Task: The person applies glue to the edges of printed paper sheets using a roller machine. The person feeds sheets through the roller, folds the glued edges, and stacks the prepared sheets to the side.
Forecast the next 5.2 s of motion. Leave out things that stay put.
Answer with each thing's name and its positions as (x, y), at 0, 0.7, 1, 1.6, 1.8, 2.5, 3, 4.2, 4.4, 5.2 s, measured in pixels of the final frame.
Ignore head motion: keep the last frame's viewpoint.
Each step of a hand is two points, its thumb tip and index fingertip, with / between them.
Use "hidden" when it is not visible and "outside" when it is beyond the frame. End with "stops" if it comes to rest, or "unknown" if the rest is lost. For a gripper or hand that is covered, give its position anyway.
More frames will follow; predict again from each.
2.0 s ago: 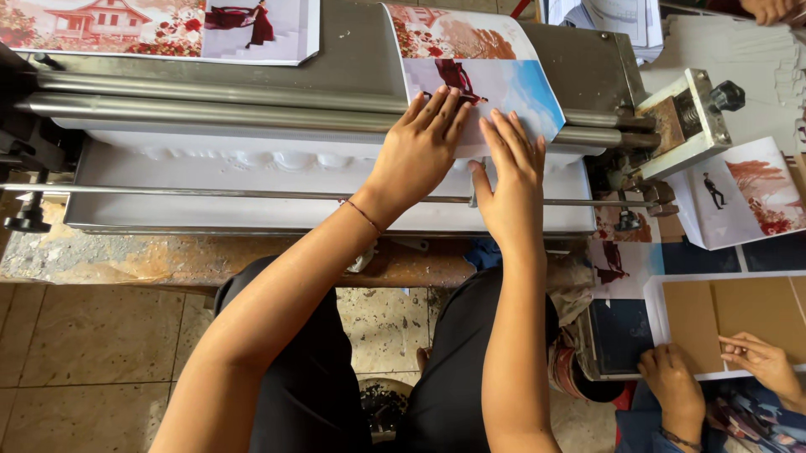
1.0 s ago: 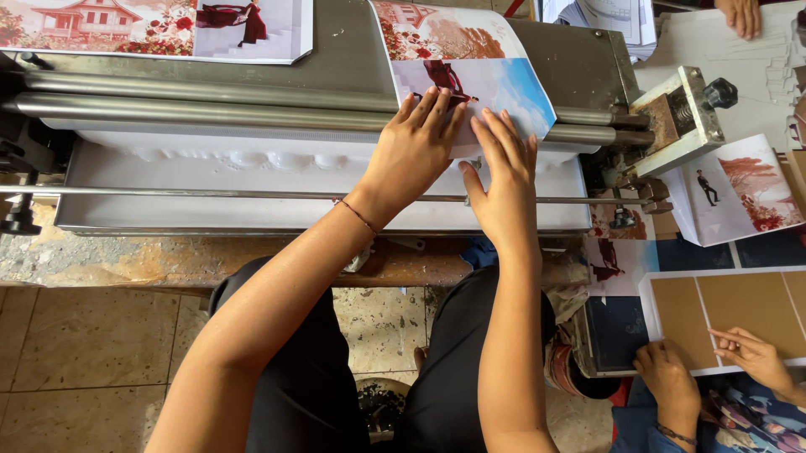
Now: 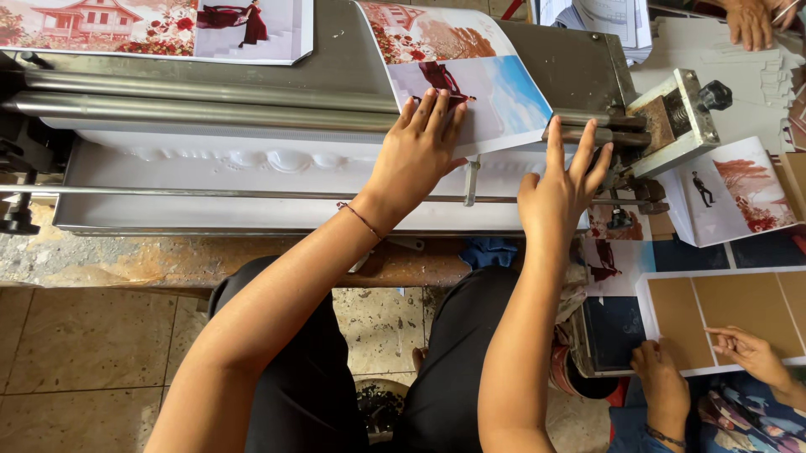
right hand: (542, 188)/(559, 131) (539, 183)/(554, 131) (545, 175)/(553, 135) (547, 167)/(547, 156) (549, 174)/(548, 160) (538, 183)/(577, 133) (540, 179)/(560, 134) (536, 176)/(543, 144) (535, 175)/(541, 145) (536, 170)/(542, 152)

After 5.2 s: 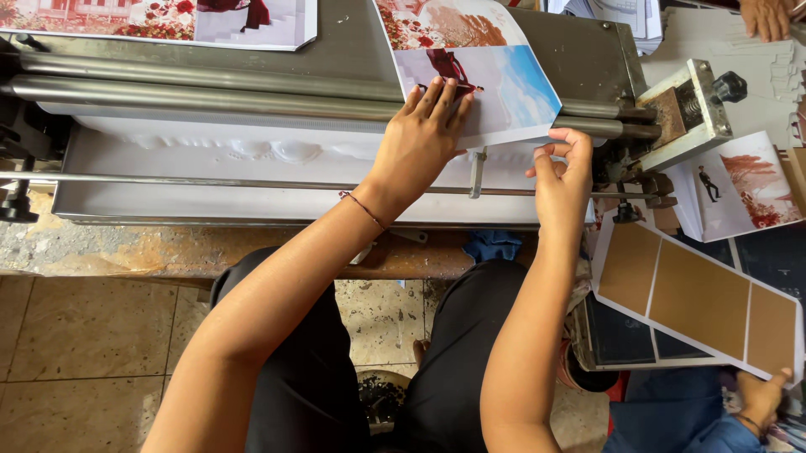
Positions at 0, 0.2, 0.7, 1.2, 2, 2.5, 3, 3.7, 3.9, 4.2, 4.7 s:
left hand: (467, 154)/(477, 95) (465, 148)/(477, 94) (466, 141)/(479, 95) (461, 139)/(478, 96) (463, 140)/(479, 97) (461, 138)/(480, 98) (469, 151)/(481, 98) (464, 143)/(482, 97) (465, 142)/(482, 98) (470, 153)/(483, 98) (469, 152)/(482, 95)
right hand: (545, 162)/(551, 143) (545, 161)/(549, 146) (544, 159)/(550, 154) (547, 153)/(551, 153) (546, 151)/(553, 151) (552, 150)/(553, 151) (572, 144)/(560, 135) (588, 165)/(572, 134) (583, 168)/(635, 112) (566, 174)/(618, 119) (554, 175)/(598, 115)

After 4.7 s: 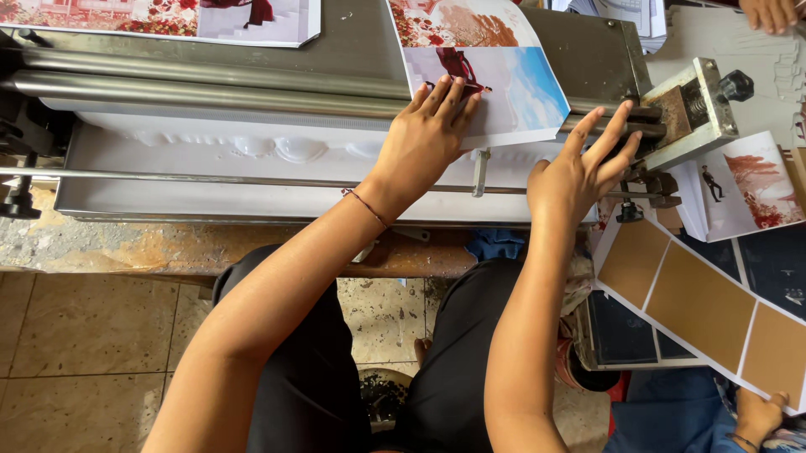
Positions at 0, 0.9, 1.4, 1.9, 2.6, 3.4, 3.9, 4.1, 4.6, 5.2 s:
left hand: (472, 151)/(486, 93) (467, 137)/(486, 94) stops
right hand: (558, 175)/(603, 114) (550, 177)/(580, 113) (557, 182)/(572, 121) (579, 182)/(592, 134) (578, 184)/(581, 141) (572, 182)/(572, 138) stops

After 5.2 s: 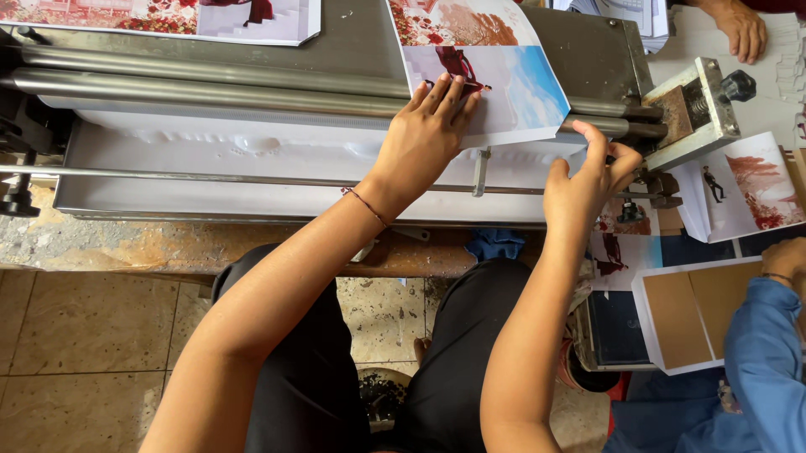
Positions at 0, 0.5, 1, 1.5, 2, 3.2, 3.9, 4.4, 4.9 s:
left hand: (466, 134)/(487, 91) (465, 131)/(486, 92) (470, 140)/(487, 91) (464, 143)/(489, 103) (489, 173)/(486, 97) (500, 172)/(491, 99) (498, 167)/(488, 101) stops
right hand: (572, 181)/(573, 137) (569, 180)/(571, 137) (569, 179)/(572, 137) (583, 158)/(608, 129) (580, 153)/(605, 124) (538, 160)/(516, 218) (524, 166)/(519, 220) stops

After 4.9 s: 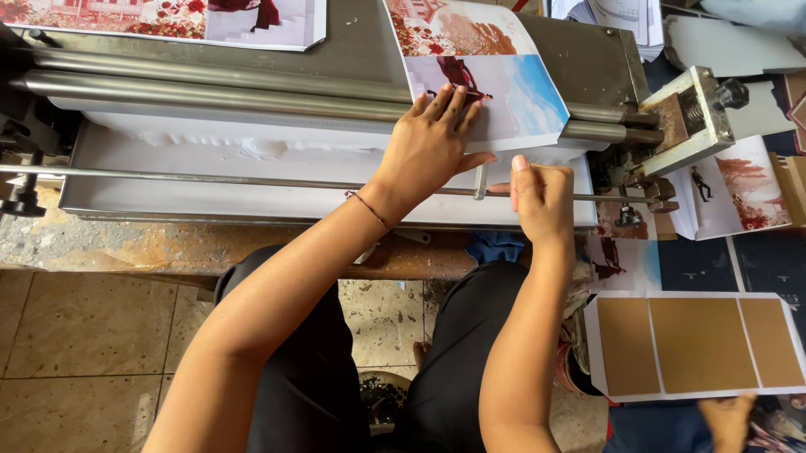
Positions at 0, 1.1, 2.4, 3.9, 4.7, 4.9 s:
left hand: (497, 164)/(483, 103) (499, 166)/(488, 108) (478, 156)/(484, 106) (473, 157)/(482, 107) stops
right hand: (520, 165)/(517, 216) (516, 165)/(515, 218) (567, 183)/(601, 152) (625, 201)/(639, 205) (386, 315)/(389, 328) (377, 318)/(379, 326)

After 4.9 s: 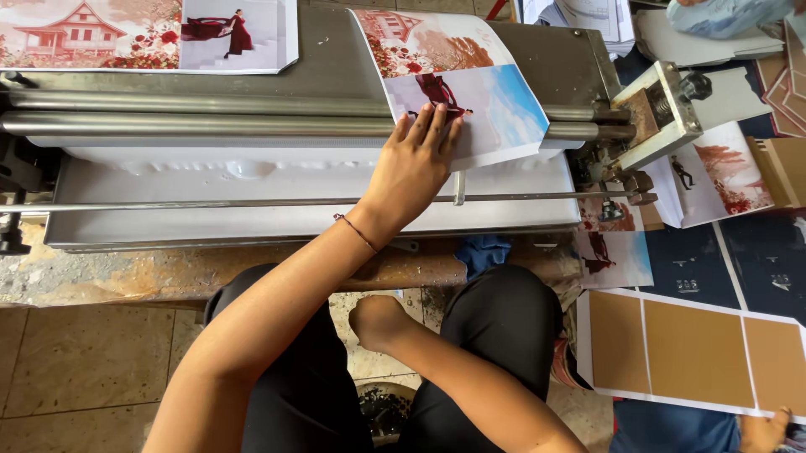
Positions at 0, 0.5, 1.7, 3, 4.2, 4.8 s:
right hand: (370, 333)/(373, 341) (340, 340)/(352, 344) (337, 338)/(349, 343) (338, 338)/(348, 342) (344, 340)/(349, 344) (355, 340)/(354, 351)

